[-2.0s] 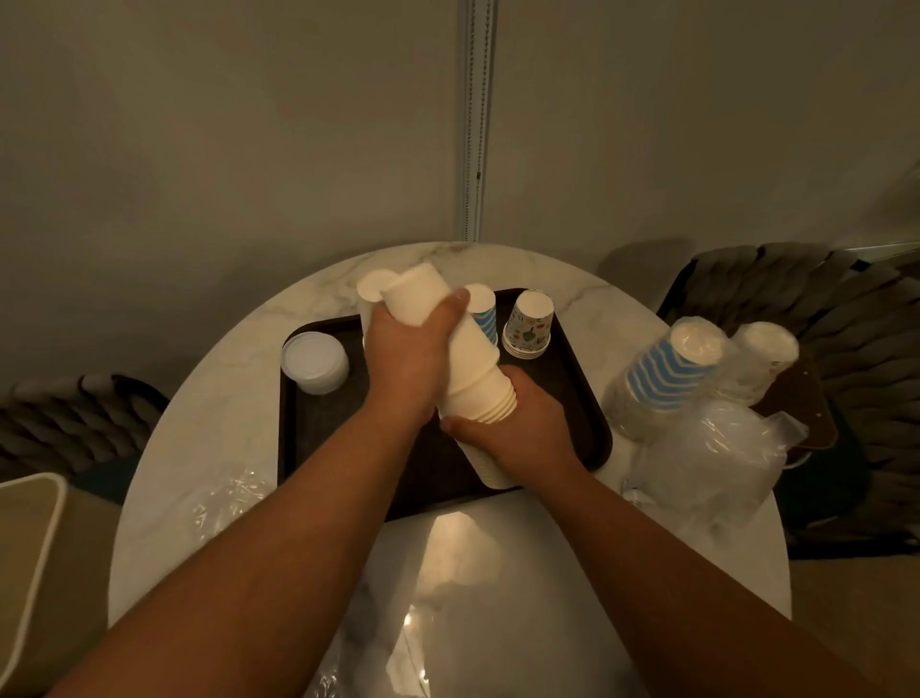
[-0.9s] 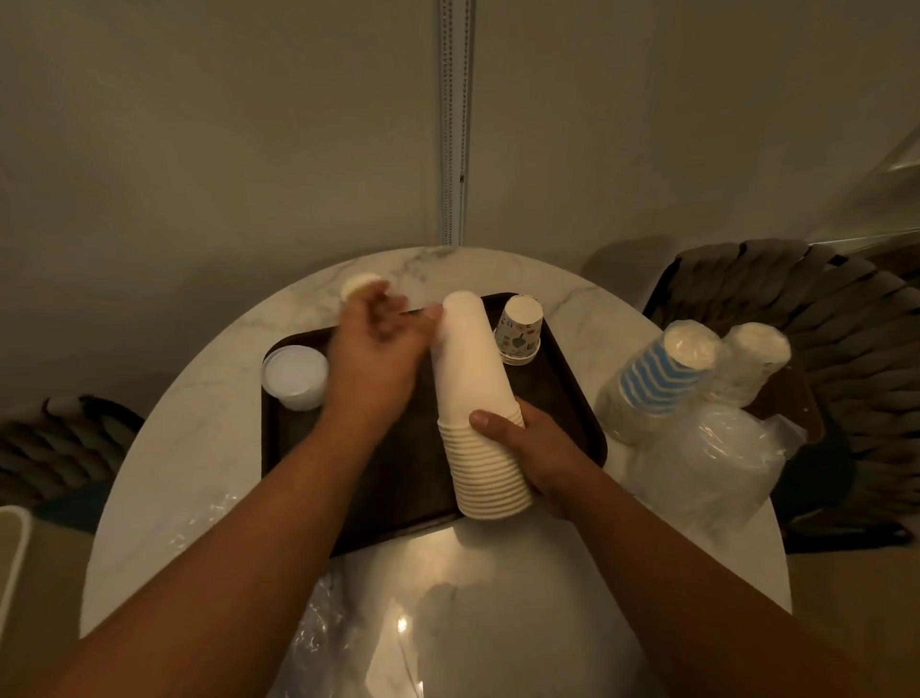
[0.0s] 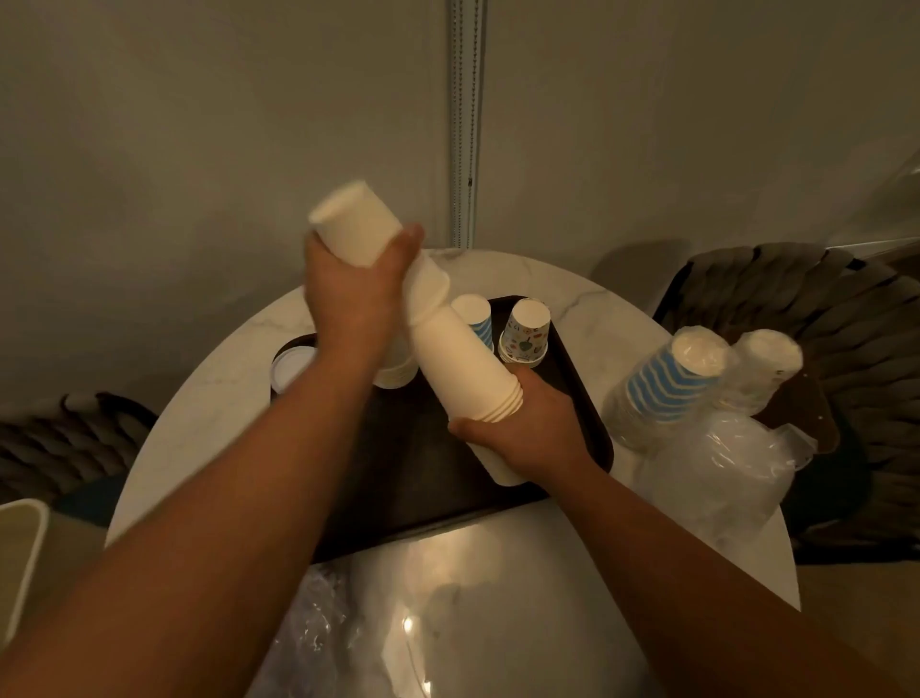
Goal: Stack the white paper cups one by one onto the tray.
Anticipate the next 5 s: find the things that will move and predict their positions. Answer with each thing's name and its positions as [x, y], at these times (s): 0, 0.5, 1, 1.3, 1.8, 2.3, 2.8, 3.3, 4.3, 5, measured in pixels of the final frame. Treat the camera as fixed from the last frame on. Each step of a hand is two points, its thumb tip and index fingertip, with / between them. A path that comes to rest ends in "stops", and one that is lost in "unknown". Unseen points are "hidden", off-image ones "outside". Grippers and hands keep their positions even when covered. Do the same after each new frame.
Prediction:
stack of white paper cups: [474, 381] [484, 384] [476, 396] [445, 410] [459, 407] [481, 393] [483, 395] [459, 406] [481, 397] [491, 399]
white paper cup: [377, 248] [377, 300] [371, 296] [371, 296] hidden hidden hidden hidden hidden hidden
white paper cup: hidden hidden hidden [431, 367] [395, 298] [379, 280] [378, 300] [378, 300] hidden hidden
white paper cup: hidden hidden hidden hidden hidden hidden hidden [441, 368] [374, 286] [379, 312]
left hand: [417, 229]/[360, 227] [413, 308]/[359, 277] [409, 309]/[370, 292] [469, 344]/[430, 331] [426, 257]/[384, 265] [418, 278]/[361, 249] [384, 290]/[330, 278] [465, 328]/[431, 319] [421, 286]/[359, 244] [378, 295]/[329, 283]
right hand: [449, 424]/[489, 370] [458, 418]/[505, 373] [451, 421]/[479, 390] [413, 452]/[448, 405] [429, 438]/[471, 386] [456, 425]/[501, 381] [455, 424]/[494, 391] [429, 441]/[466, 398] [456, 434]/[502, 386] [473, 420]/[490, 402]

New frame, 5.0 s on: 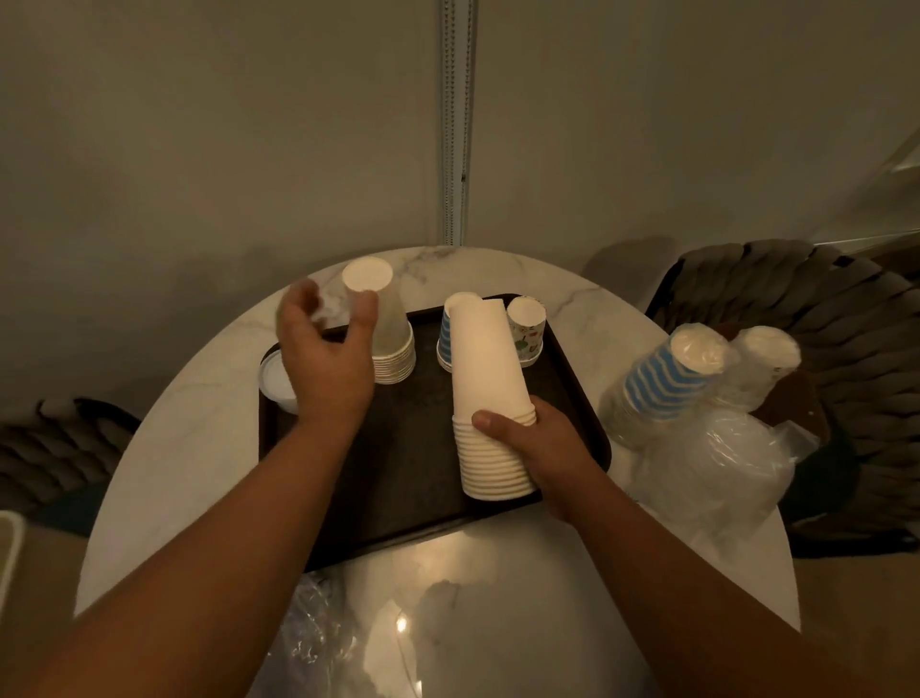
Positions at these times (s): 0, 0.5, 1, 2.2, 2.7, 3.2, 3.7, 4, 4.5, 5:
stack of white paper cups: [489, 400] [459, 404] [483, 381] [472, 397] [464, 402] [478, 388] [487, 398] [485, 401] [456, 412] [470, 394]
white paper cup: hidden [446, 375] [360, 226] [378, 296] [378, 296] [378, 296] hidden hidden hidden hidden
white paper cup: hidden hidden hidden hidden [455, 372] [363, 184] [374, 291] [378, 297] stops
white paper cup: hidden hidden hidden hidden hidden hidden hidden hidden [447, 381] [341, 177]
left hand: [371, 294]/[319, 282] [470, 349]/[441, 343] [398, 201]/[344, 201] [423, 296]/[361, 271] [473, 328]/[432, 323] [411, 172]/[338, 141] [411, 297]/[353, 267] [370, 276]/[302, 267] [465, 331]/[436, 329] [381, 140]/[310, 126]
right hand: [472, 422]/[487, 403] [433, 457]/[471, 396] [459, 429]/[502, 379] [443, 441]/[480, 399] [425, 452]/[476, 398] [450, 435]/[504, 381] [461, 443]/[511, 392] [458, 440]/[502, 399] [423, 468]/[457, 421] [450, 444]/[494, 396]

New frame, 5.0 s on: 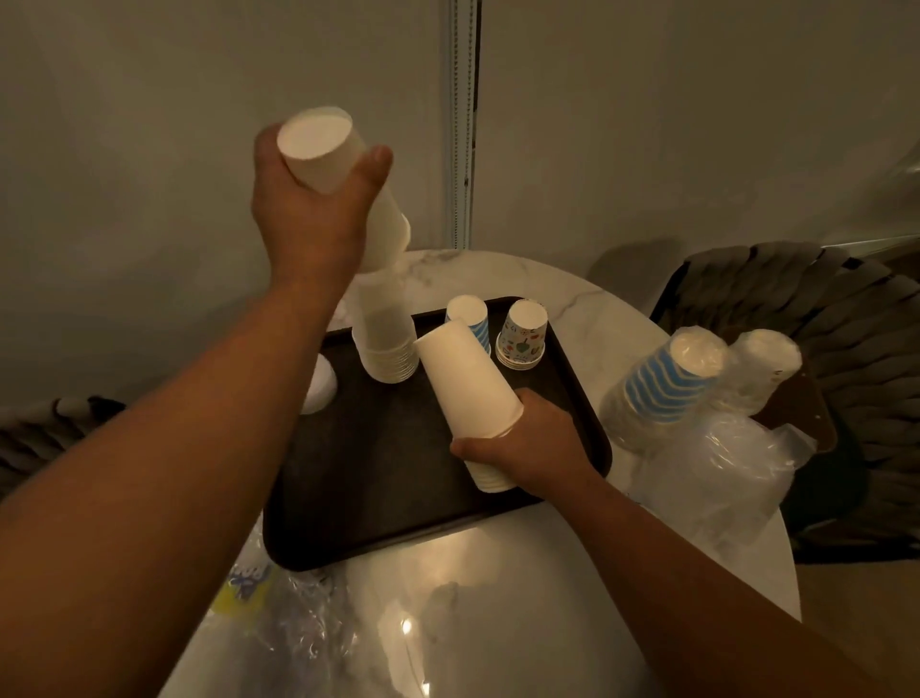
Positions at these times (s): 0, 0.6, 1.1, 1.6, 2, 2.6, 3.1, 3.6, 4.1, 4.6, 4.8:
stack of white paper cups: [470, 396] [476, 397] [465, 407] [457, 395] [479, 381] [483, 381] [470, 386] [454, 399] [457, 389] [474, 385] [474, 384]
white paper cup: [342, 184] [374, 284] [373, 291] [373, 291] [373, 291] hidden hidden hidden hidden hidden hidden
white paper cup: hidden hidden [459, 374] [438, 368] [354, 164] [374, 281] [375, 282] [375, 282] [375, 282] hidden hidden
white paper cup: hidden hidden hidden hidden hidden hidden hidden [439, 377] [360, 223] [374, 278] [376, 278]
left hand: [382, 148]/[314, 135] [409, 277]/[356, 256] [460, 344]/[424, 336] [469, 330]/[428, 335] [409, 155]/[324, 111] [410, 279]/[356, 249] [396, 300]/[337, 284] [461, 337]/[420, 335] [385, 173]/[328, 171] [414, 278]/[358, 246] [418, 292]/[359, 256]
right hand: [450, 444]/[495, 398] [453, 443]/[498, 398] [441, 453]/[457, 421] [423, 453]/[473, 400] [453, 437]/[499, 385] [458, 433]/[502, 381] [445, 444]/[480, 395] [416, 457]/[464, 408] [438, 449]/[490, 395] [451, 434]/[502, 383] [449, 434]/[500, 385]

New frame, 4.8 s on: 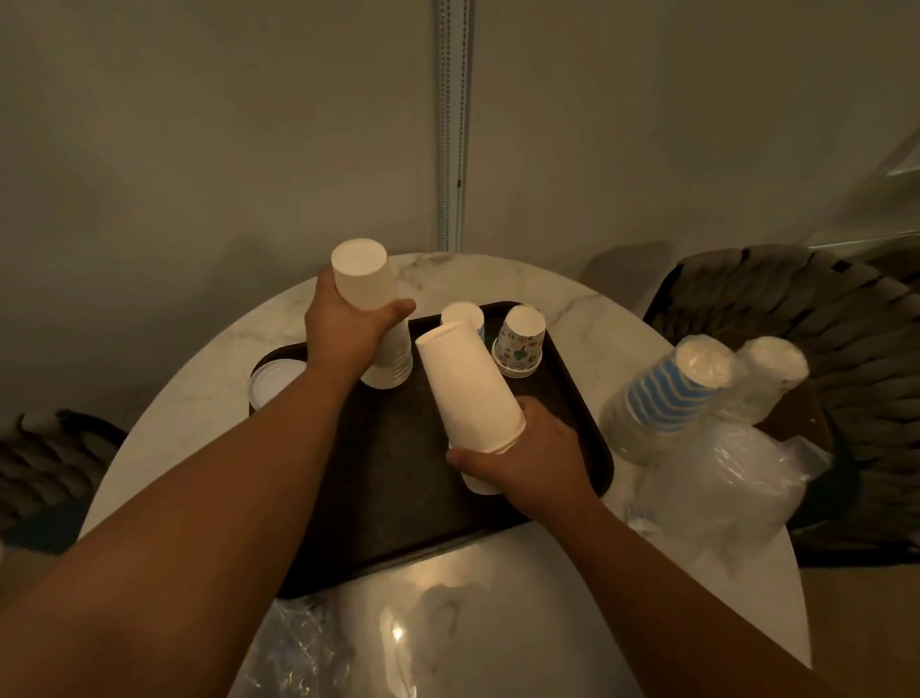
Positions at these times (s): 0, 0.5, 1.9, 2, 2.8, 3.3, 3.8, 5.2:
stack of white paper cups: [471, 397] [434, 404] [475, 396] [477, 395] [465, 422] [473, 396] [474, 400] [468, 392]
white paper cup: hidden [426, 376] [368, 281] [364, 281] [356, 259] hidden hidden hidden
white paper cup: hidden hidden hidden hidden [408, 341] [353, 244] [362, 279] [363, 297]
left hand: [411, 299]/[348, 262] [454, 360]/[417, 346] [406, 291]/[346, 257] [403, 289]/[327, 253] [418, 265]/[375, 279] [397, 238]/[334, 198] [395, 267]/[329, 241] [349, 118]/[271, 90]
right hand: [446, 452]/[499, 397] [413, 475]/[445, 418] [455, 455]/[500, 395] [455, 454]/[502, 393] [436, 465]/[481, 403] [453, 454]/[501, 390] [452, 460]/[500, 396] [440, 449]/[486, 393]

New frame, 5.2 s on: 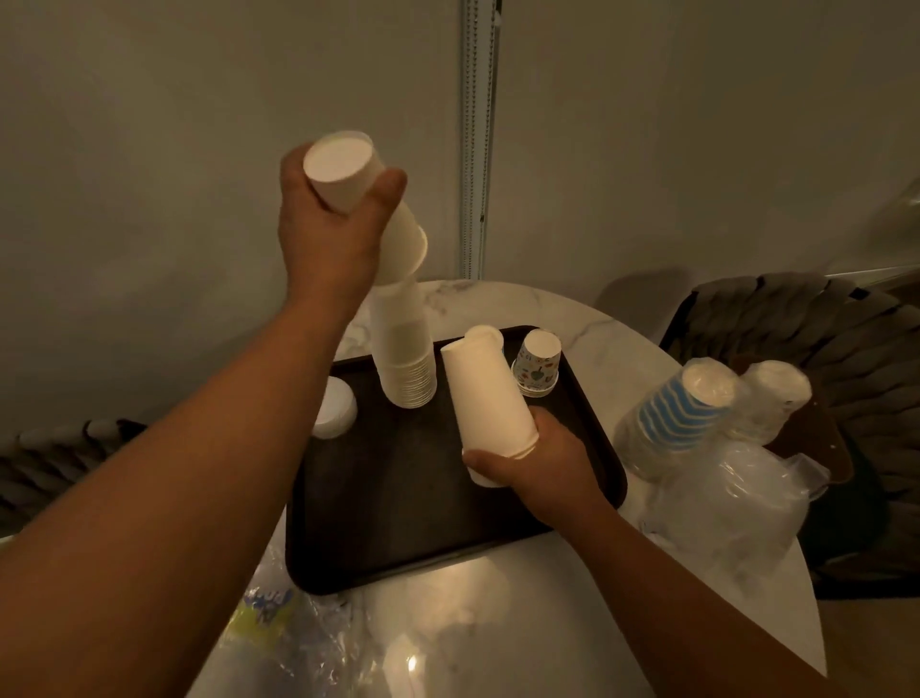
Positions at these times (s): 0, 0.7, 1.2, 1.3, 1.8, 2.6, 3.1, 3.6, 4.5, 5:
stack of white paper cups: [489, 406] [506, 403] [485, 384] [491, 386] [501, 376] [497, 370] [475, 377] [497, 369] [490, 360] hidden
white paper cup: [365, 204] [405, 311] [405, 311] [405, 311] [405, 311] hidden hidden hidden hidden hidden
white paper cup: hidden hidden [476, 370] [480, 373] [381, 194] [411, 304] [411, 304] [411, 304] hidden hidden
white paper cup: hidden hidden hidden hidden hidden hidden [459, 361] [388, 209] [393, 282] [393, 282]
white paper cup: hidden hidden hidden hidden hidden hidden hidden hidden [484, 347] [396, 203]
left hand: [395, 173]/[332, 152] [420, 280]/[350, 252] [484, 334]/[456, 331] [488, 337]/[468, 336] [429, 184]/[349, 147] [396, 301]/[351, 298] [472, 313]/[442, 320] [418, 167]/[354, 165] [439, 317]/[393, 300] [447, 211]/[379, 188]
right hand: [464, 456]/[505, 407] [482, 457]/[525, 403] [504, 412]/[504, 390] [509, 409]/[493, 379] [524, 404]/[519, 377] [523, 392]/[517, 369] [501, 394]/[486, 366] [528, 396]/[522, 368] [515, 389]/[512, 361] [519, 392]/[515, 371]

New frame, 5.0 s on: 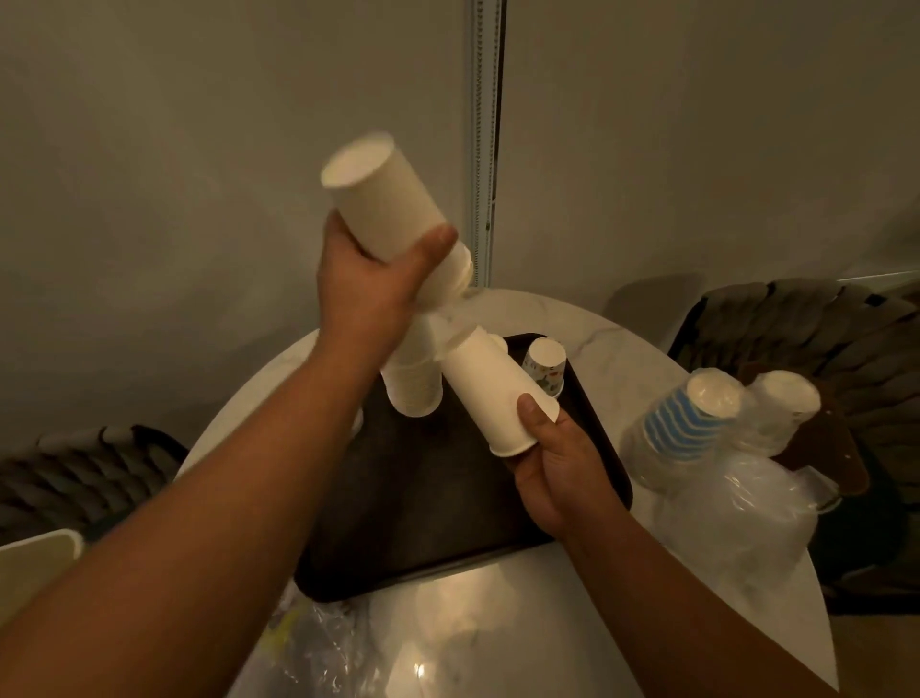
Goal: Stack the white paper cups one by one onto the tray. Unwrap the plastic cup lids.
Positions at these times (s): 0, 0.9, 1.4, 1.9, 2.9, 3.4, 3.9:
white paper cup: [395, 220] [403, 301] [403, 301] [403, 301] hidden hidden hidden
white paper cup: [497, 390] [465, 386] [364, 251] [401, 254] [392, 302] stops
plastic-wrapped cup lids: [742, 517] [742, 517] [742, 517] [742, 517] [742, 517] [742, 517] [705, 535]
left hand: [447, 226]/[381, 202] [443, 379]/[406, 335] [383, 230]/[317, 172] [416, 246]/[378, 202] [491, 376]/[449, 322] [765, 500]/[701, 484] [719, 518]/[706, 509]
right hand: [521, 402]/[517, 381] [517, 385]/[489, 371] [457, 497]/[478, 441] [459, 502]/[479, 443] [515, 523]/[524, 524] [855, 543]/[809, 532] [742, 515]/[712, 532]

